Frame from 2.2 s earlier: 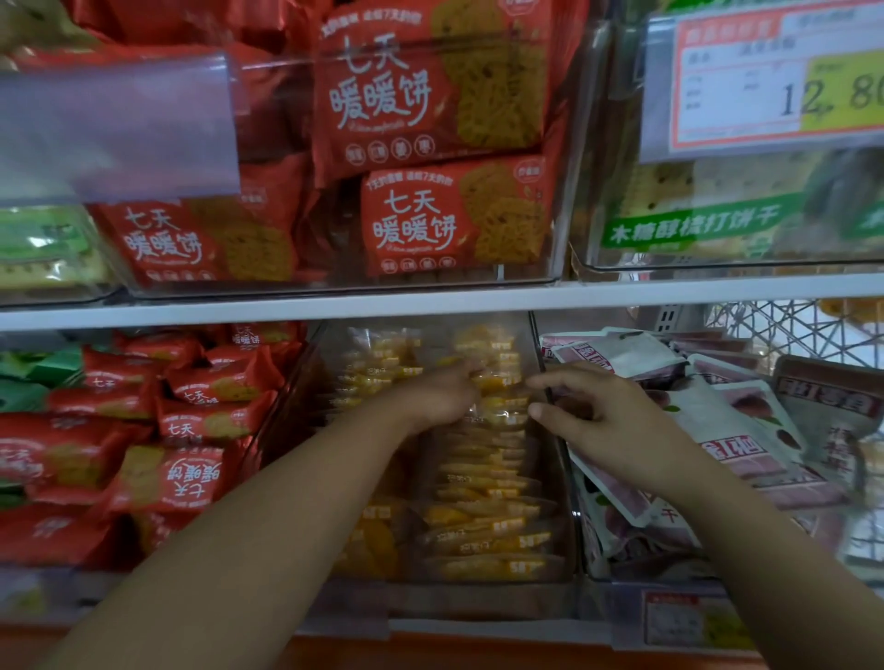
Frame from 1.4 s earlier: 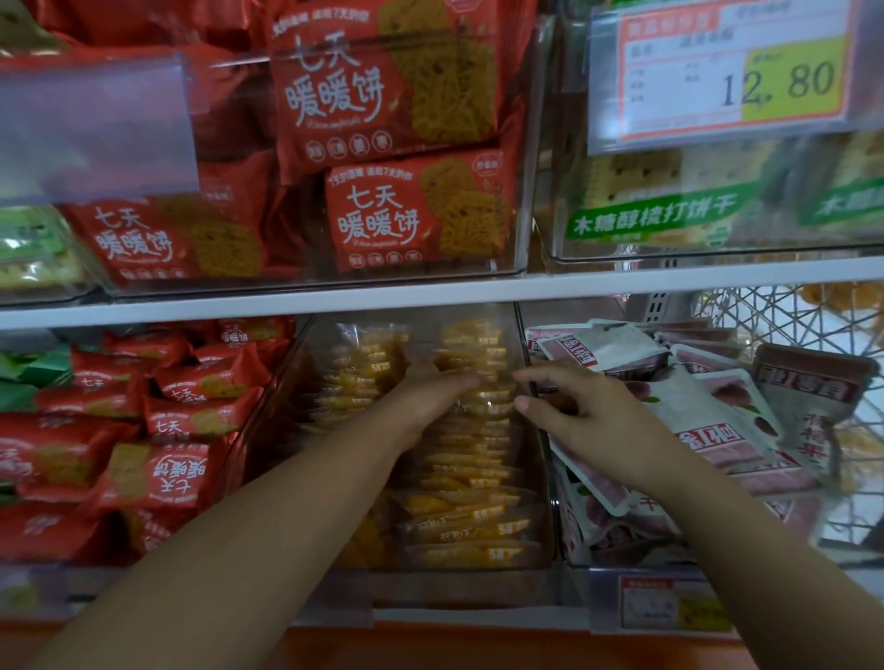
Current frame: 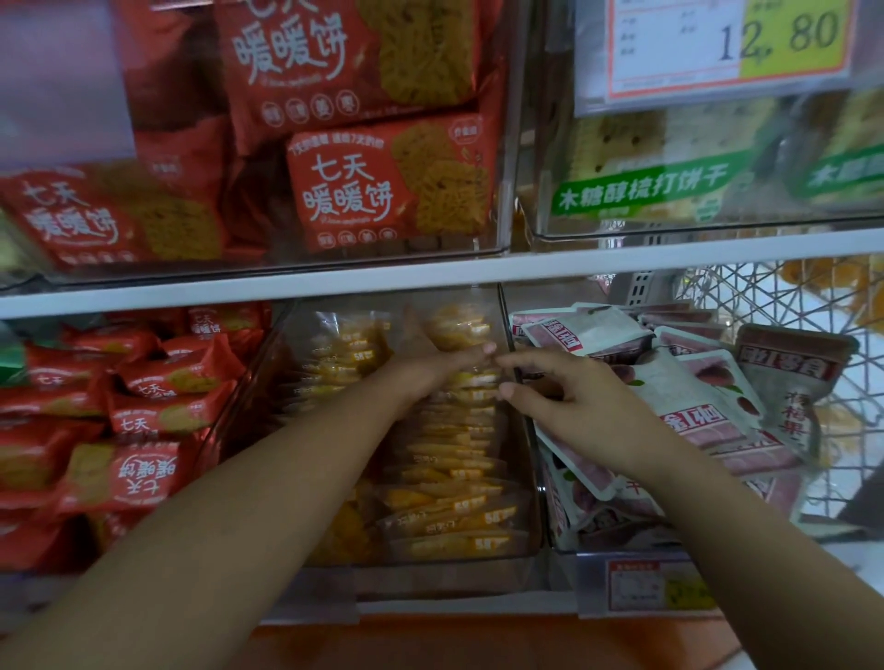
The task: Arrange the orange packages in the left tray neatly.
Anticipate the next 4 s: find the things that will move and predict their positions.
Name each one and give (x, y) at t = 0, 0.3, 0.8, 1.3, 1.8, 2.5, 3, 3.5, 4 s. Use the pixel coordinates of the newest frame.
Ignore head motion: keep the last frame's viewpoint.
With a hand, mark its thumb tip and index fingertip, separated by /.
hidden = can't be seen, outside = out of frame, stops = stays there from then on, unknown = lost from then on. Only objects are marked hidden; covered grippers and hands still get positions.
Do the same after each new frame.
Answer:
left hand: (493, 345)/(420, 308) (497, 337)/(409, 297) (441, 380)/(428, 367) (473, 391)/(479, 405) (391, 493)/(408, 475) (438, 466)/(442, 461) (456, 483)/(476, 470) (421, 518)/(426, 457) (413, 515)/(432, 454)
right hand: (499, 385)/(485, 360) (498, 384)/(485, 357) (503, 412)/(493, 373) (479, 542)/(475, 490) (476, 555)/(450, 495) (481, 557)/(475, 519) (479, 555)/(474, 519) (493, 551)/(480, 483) (487, 555)/(474, 494)

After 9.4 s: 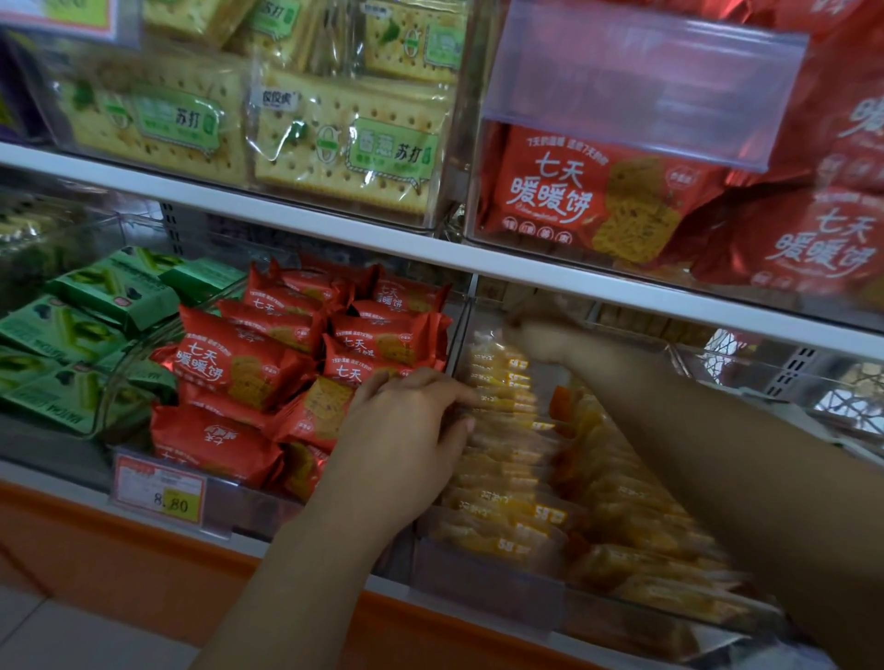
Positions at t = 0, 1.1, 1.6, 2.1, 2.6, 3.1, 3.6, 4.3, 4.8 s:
left hand: (473, 411)/(485, 387) (542, 386)/(521, 320) (536, 392)/(498, 343) (518, 395)/(519, 360) (496, 495)/(496, 439) (496, 482)/(491, 430) (500, 491)/(495, 436) (494, 518)/(499, 467) (473, 518)/(482, 504)

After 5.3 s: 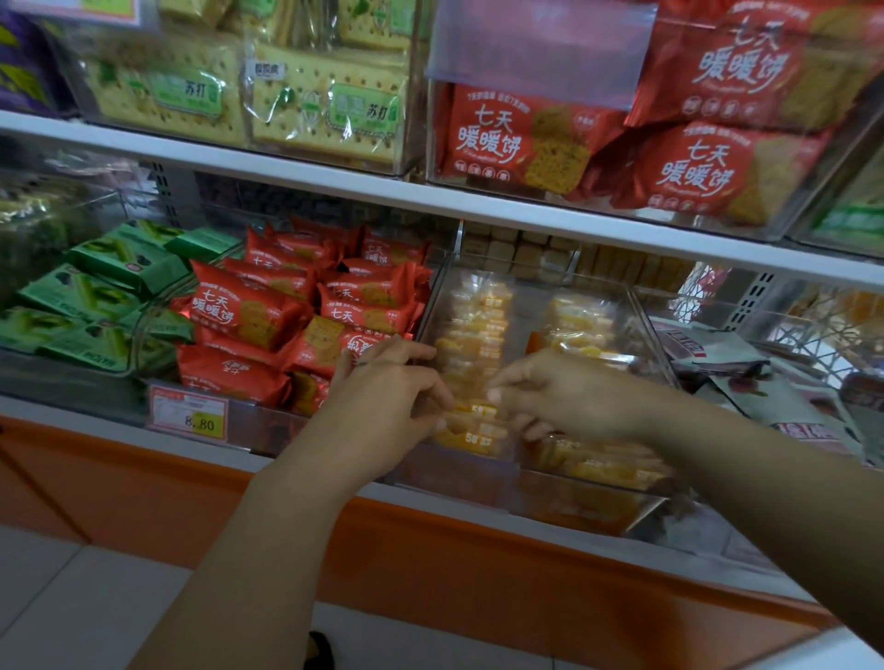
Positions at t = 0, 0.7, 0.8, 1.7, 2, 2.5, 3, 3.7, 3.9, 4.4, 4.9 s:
row of orange snack packets: (587, 394) (587, 394) (587, 394) (587, 394) (587, 394) (587, 394) (587, 394) (587, 394) (601, 396) (609, 403) (610, 401)
row of orange snack packets: (474, 366) (475, 367) (475, 366) (474, 365) (474, 367) (472, 365) (473, 367) (473, 365) (478, 357) (482, 350) (482, 350)
left hand: (450, 417)/(456, 409) (441, 413)/(452, 394) (450, 411)/(461, 371) (466, 418)/(480, 389) (465, 419)/(478, 386) (463, 420)/(482, 379) (455, 416)/(476, 375) (467, 417)/(484, 374) (515, 402)/(534, 361) (583, 434)/(586, 430) (602, 433)/(599, 438)
right hand: (481, 393)/(481, 408) (526, 372)/(518, 382) (533, 408)/(535, 418) (501, 381)/(500, 393) (490, 377)/(490, 385) (506, 496)/(534, 460) (505, 511)/(495, 440) (532, 472)/(561, 465) (633, 449)/(604, 407) (647, 487)/(653, 452) (658, 487)/(650, 486)

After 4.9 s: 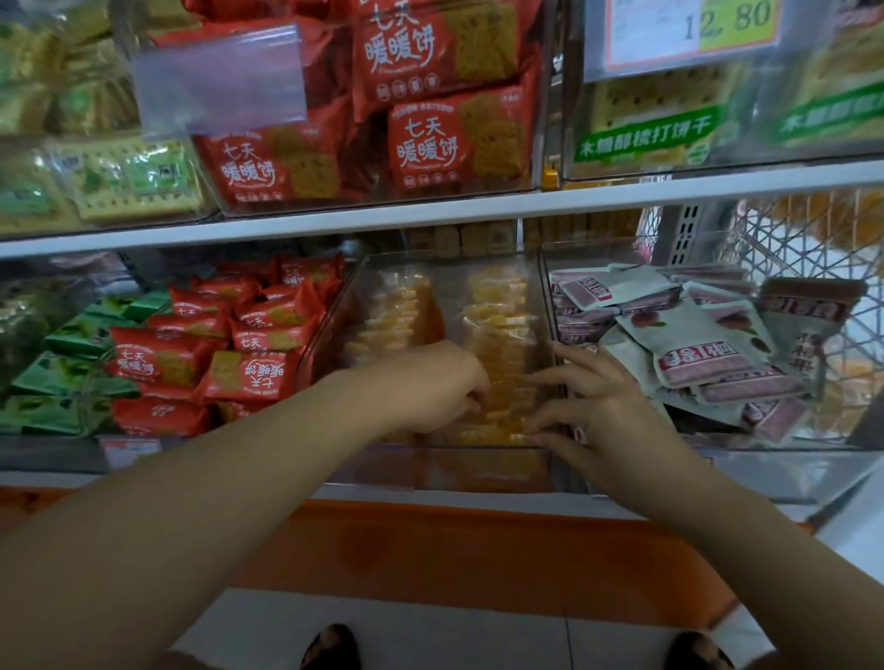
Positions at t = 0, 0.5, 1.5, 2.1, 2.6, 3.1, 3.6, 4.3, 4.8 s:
left hand: (480, 399)/(488, 404) (495, 363)/(511, 371) (526, 388)/(474, 327) (508, 307)/(479, 289) (519, 321)/(485, 277) (527, 322)/(515, 301) (522, 327)/(494, 268) (523, 338)/(481, 271) (538, 306)/(519, 281)
right hand: (531, 441)/(528, 441) (533, 435)/(533, 431) (541, 427)/(527, 399) (538, 326)/(534, 288) (536, 326)/(535, 289) (539, 333)/(533, 297) (536, 331)/(529, 295) (534, 329)/(526, 292) (537, 331)/(533, 284)

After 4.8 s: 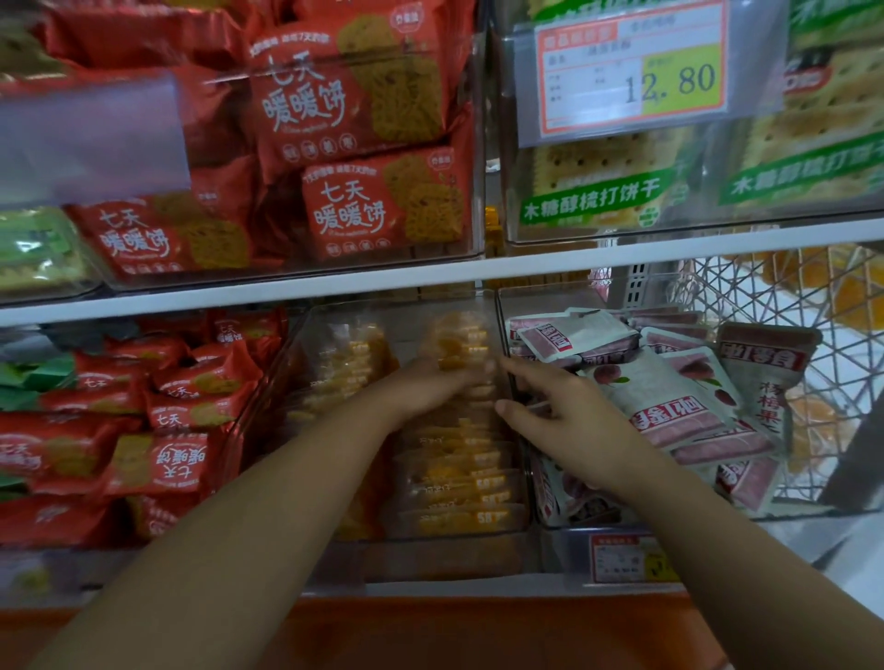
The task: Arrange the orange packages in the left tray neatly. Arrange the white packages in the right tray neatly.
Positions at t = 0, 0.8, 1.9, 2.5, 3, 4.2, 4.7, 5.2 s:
row of orange snack packets: (459, 431) (461, 432) (482, 422) stops
bunch of white and pink pouches: (660, 401) (660, 401) (660, 401) (687, 401) (755, 386) outside outside outside
white and pink pouch: hidden hidden (605, 448) (621, 424) (580, 372) (833, 488) (719, 479) (723, 475)
left hand: (495, 363)/(475, 334) (473, 392)/(442, 347) (615, 446)/(622, 401) (639, 447)/(627, 381) (551, 346)/(536, 378) outside/(863, 454) (727, 457)/(733, 442) (759, 425)/(767, 412)
right hand: (494, 396)/(487, 343) (496, 424)/(484, 367) (753, 456)/(717, 414) (702, 401)/(681, 396) (835, 359)/(817, 375) outside outside outside

